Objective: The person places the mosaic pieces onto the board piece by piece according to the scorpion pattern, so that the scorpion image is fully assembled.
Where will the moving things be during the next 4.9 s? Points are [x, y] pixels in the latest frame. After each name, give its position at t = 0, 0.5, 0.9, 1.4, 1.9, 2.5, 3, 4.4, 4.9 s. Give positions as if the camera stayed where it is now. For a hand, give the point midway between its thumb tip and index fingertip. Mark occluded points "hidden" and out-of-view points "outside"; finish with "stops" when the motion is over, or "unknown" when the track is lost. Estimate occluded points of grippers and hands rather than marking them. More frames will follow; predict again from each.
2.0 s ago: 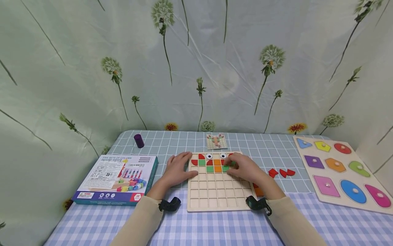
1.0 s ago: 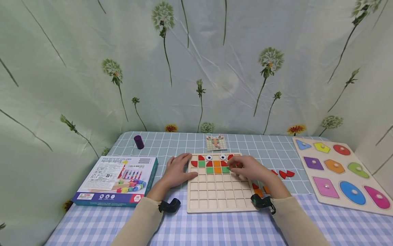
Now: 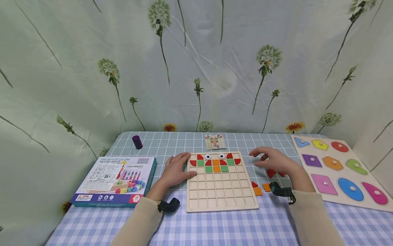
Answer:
red quarter-circle tile: [272, 172] [271, 171] [271, 170] [268, 167] [264, 164] [263, 163] [256, 159] [227, 174] [227, 175]
right hand: [251, 161] [264, 169] [267, 171] [266, 170] [263, 167] [261, 165] [254, 160] [226, 173] [226, 176]

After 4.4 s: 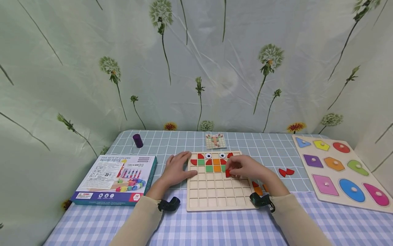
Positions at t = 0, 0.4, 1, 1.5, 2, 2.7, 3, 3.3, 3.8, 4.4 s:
orange square tile: [268, 187] [268, 187] [268, 187] [268, 187] [268, 187] [268, 187] [268, 187] [268, 187] [265, 182] [262, 176]
right hand: [227, 172] [226, 175] [224, 176] [224, 176] [226, 170] [249, 174] [255, 182] [263, 190] [261, 185] [257, 179]

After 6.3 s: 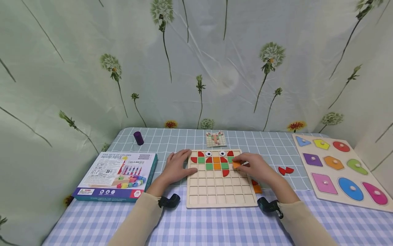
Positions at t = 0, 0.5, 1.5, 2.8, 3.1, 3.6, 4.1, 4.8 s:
orange square tile: [236, 165] [227, 168] [219, 173] stops
orange square tile: [258, 189] [258, 189] [258, 189] [258, 189] [258, 189] [258, 189] [257, 189] [254, 179]
small red triangle tile: [254, 182] [254, 182] [254, 182] [254, 182] [254, 182] [254, 182] [254, 183] [252, 174]
right hand: [233, 165] [224, 171] [216, 175] [223, 179] [235, 179] [252, 182] [255, 189] [252, 180]

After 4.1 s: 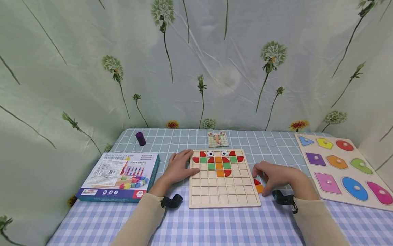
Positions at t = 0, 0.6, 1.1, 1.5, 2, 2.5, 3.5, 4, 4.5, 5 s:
orange square tile: [260, 189] [256, 178] [256, 172] [257, 172] [254, 168] [243, 168] [225, 179] [222, 180] stops
small red triangle tile: [257, 182] [254, 174] [251, 168] stops
right hand: [257, 188] [254, 180] [254, 174] [258, 174] [255, 171] [243, 171] [226, 182] [221, 183] [221, 184] [226, 184]

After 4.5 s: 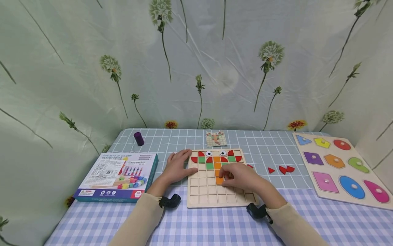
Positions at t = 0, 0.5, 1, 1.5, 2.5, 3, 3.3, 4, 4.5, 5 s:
red quarter-circle tile: [282, 169] [282, 169] hidden hidden [282, 169] [278, 168] [273, 167] [262, 164] [253, 159] [237, 160]
small red triangle tile: [271, 170] [271, 170] [271, 170] [271, 170] [271, 170] [271, 170] [270, 170] [259, 169] stops
right hand: [219, 183] [225, 184] [238, 172] [258, 167] [280, 170] [275, 170] [270, 169] [260, 167] [250, 160] [234, 163]

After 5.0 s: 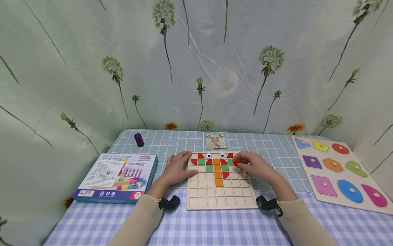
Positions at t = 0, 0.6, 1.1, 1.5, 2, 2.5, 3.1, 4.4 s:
red quarter-circle tile: [237, 163] [220, 168] [213, 172] [212, 174] stops
right hand: [233, 165] [217, 168] [211, 172] [209, 173] [208, 175] [208, 177] [211, 175] [261, 169]

